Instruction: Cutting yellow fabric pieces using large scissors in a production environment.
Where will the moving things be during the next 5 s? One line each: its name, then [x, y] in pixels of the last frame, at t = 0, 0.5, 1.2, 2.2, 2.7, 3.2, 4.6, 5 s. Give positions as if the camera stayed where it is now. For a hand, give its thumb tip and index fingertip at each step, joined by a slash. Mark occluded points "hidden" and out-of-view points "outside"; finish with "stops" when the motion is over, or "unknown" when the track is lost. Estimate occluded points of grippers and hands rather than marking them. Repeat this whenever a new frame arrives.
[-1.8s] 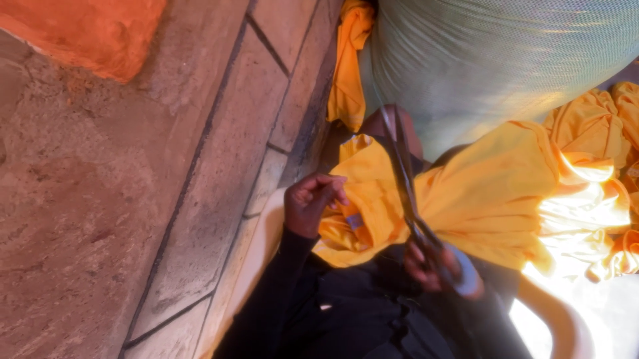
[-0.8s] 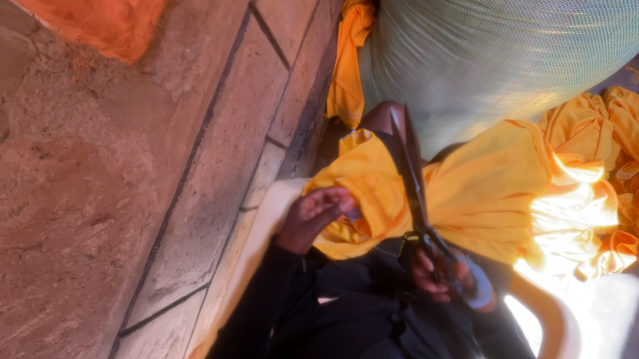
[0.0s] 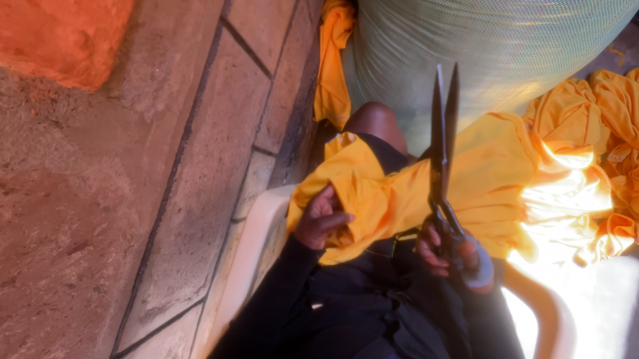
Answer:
large scissors with blue-wrapped handle: [439, 199] [432, 196] [420, 217] [399, 246] [398, 233] [439, 194] [429, 217] [417, 220]
yellow shirt with blue-striped trim: [419, 191] [424, 188] [442, 183] [432, 194] [430, 187] [417, 185] [414, 190] [401, 192]
left hand: [358, 213]/[354, 185] [387, 189]/[382, 155] [380, 156]/[376, 160] [377, 167]/[370, 171] [364, 161]/[358, 166] [333, 181]/[317, 205] [350, 195]/[360, 197] [337, 183]/[347, 193]
right hand: [480, 247]/[436, 242] [464, 242]/[428, 239] [448, 256]/[421, 259] [443, 277]/[413, 296] [432, 256]/[412, 280] [471, 232]/[440, 240] [452, 268]/[428, 265] [437, 267]/[419, 267]

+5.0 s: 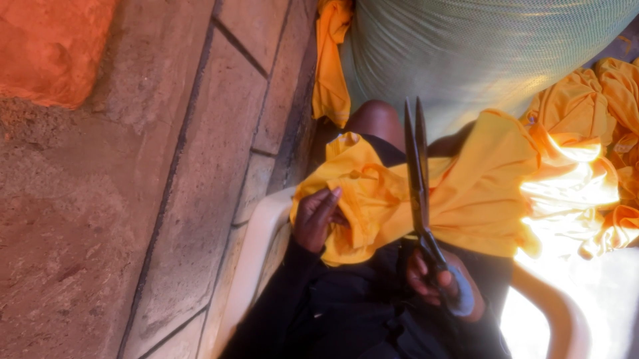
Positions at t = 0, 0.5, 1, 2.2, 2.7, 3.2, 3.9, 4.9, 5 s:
large scissors with blue-wrapped handle: [421, 227] [416, 228] [443, 220] [437, 258] [457, 272] [438, 284] [434, 294] [416, 263] [416, 263]
yellow shirt with blue-striped trim: [404, 197] [424, 195] [417, 195] [442, 194] [430, 193] [438, 189] [436, 190] [439, 194] [441, 194]
left hand: [338, 189]/[349, 199] [337, 179]/[343, 173] [372, 248]/[360, 207] [391, 177]/[386, 181] [399, 179]/[397, 181] [397, 176]/[397, 176] [379, 177]/[378, 180] [383, 191]/[386, 190] [382, 192]/[385, 191]
right hand: [444, 278]/[424, 275] [440, 278]/[420, 277] [466, 273]/[440, 269] [476, 310]/[444, 309] [497, 329]/[464, 325] [486, 341]/[455, 344] [489, 355]/[443, 327] [465, 308]/[438, 320] [466, 306]/[438, 320]

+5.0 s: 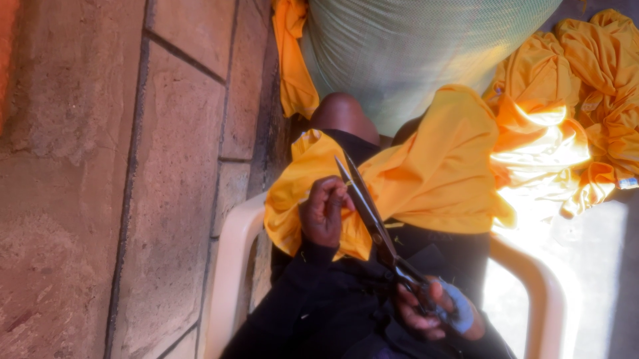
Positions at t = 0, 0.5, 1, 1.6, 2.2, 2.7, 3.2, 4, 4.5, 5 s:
large scissors with blue-wrapped handle: [387, 253] [423, 211] [403, 193] [491, 214] [488, 193] [400, 156] [411, 151] [404, 154] [358, 189] [415, 169]
yellow shirt with blue-striped trim: [396, 182] [387, 188] [384, 190] [388, 183] [387, 168] [382, 174] [380, 176] [379, 189] [381, 194] [391, 187]
left hand: [339, 189]/[343, 187] [391, 277]/[397, 274] [296, 248]/[293, 205] [290, 139]/[303, 143] [388, 241]/[391, 195] [320, 203]/[325, 197] [294, 180]/[287, 172] [332, 241]/[320, 253] [299, 211]/[293, 190] [350, 262]/[368, 250]
right hand: [437, 289]/[415, 306] [432, 257]/[423, 253] [370, 231]/[392, 227] [436, 278]/[450, 271] [496, 294]/[451, 252] [386, 193]/[389, 185] [393, 185]/[397, 180] [386, 210]/[391, 198] [355, 231]/[357, 225] [405, 227]/[407, 212]

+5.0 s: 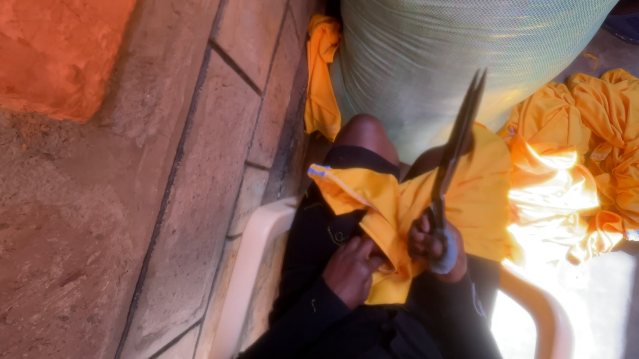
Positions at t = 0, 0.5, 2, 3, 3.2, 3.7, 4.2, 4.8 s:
large scissors with blue-wrapped handle: [439, 189] [398, 193] [432, 241] [400, 187] [365, 176] [368, 184] [389, 257] [404, 292]
yellow shirt with blue-striped trim: [414, 204] [415, 205] [416, 209] [439, 185] [434, 180] [433, 183] stops
left hand: [369, 272]/[387, 262] [330, 213]/[316, 205] [337, 206]/[346, 185] [360, 275]/[349, 268] [344, 264]/[336, 268] [340, 215]/[341, 205] [329, 208]/[333, 211] [329, 202]/[332, 205]
right hand: [426, 243]/[427, 230] [383, 233]/[387, 230] [430, 302]/[422, 281] [410, 243]/[390, 233] [359, 216]/[365, 225] [356, 219]/[358, 227] [439, 279]/[418, 305] [450, 314]/[438, 345]

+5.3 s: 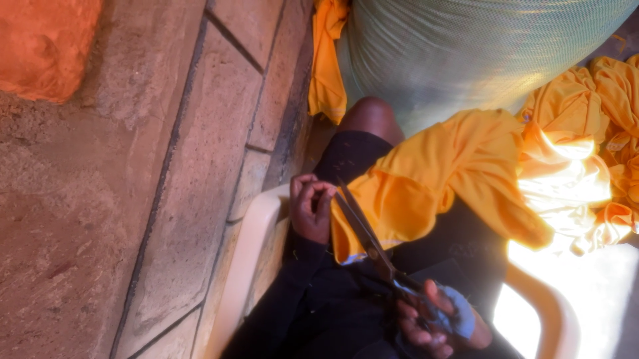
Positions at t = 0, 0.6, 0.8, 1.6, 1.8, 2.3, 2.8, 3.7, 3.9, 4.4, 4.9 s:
large scissors with blue-wrapped handle: [384, 264] [372, 255] [387, 250] [408, 241] [409, 236] [402, 232] [413, 231] [425, 231] [421, 239] [423, 259] [428, 254]
left hand: [329, 189]/[331, 191] [326, 186]/[328, 189] [303, 180]/[305, 179] [342, 205]/[340, 197] [349, 210]/[347, 202] [353, 213]/[350, 204] [352, 214]/[350, 204] [352, 250]/[346, 251] [341, 221]/[350, 214] [360, 218]/[362, 191] [323, 211]/[329, 189]
right hand: [431, 284]/[416, 317] [396, 272]/[395, 298] [426, 276]/[409, 297] [398, 309]/[442, 291] [402, 305]/[445, 286] [393, 296]/[432, 281] [406, 285]/[432, 275] [413, 295]/[427, 282] [412, 307]/[428, 285] [413, 331]/[439, 302] [412, 324]/[439, 298]

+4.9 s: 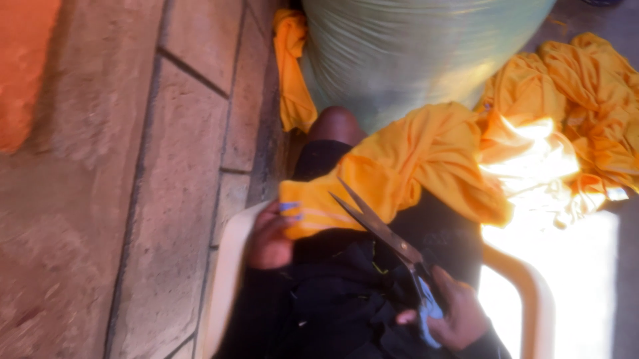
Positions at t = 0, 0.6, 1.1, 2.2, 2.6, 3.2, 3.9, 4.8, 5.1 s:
large scissors with blue-wrapped handle: [405, 248] [410, 228] [431, 226] [444, 198] [470, 185] [432, 222] [426, 249] [414, 240] [415, 240]
yellow shirt with blue-striped trim: [404, 170] [405, 162] [401, 165] [395, 240] [387, 220] [363, 191] [382, 200] stops
left hand: [296, 221]/[301, 199] [422, 218]/[424, 180] [478, 208]/[473, 153] [388, 245]/[392, 228] [366, 199]/[339, 195] [334, 127]/[328, 122] [345, 194]/[346, 192] [361, 208]/[358, 199] [366, 211]/[359, 199]
right hand: [398, 319]/[422, 290] [401, 300]/[405, 249] [417, 295]/[421, 262] [446, 275]/[443, 230] [437, 245]/[444, 216] [465, 306]/[427, 287] [400, 316]/[426, 273] [395, 308]/[425, 262] [396, 306]/[428, 263]

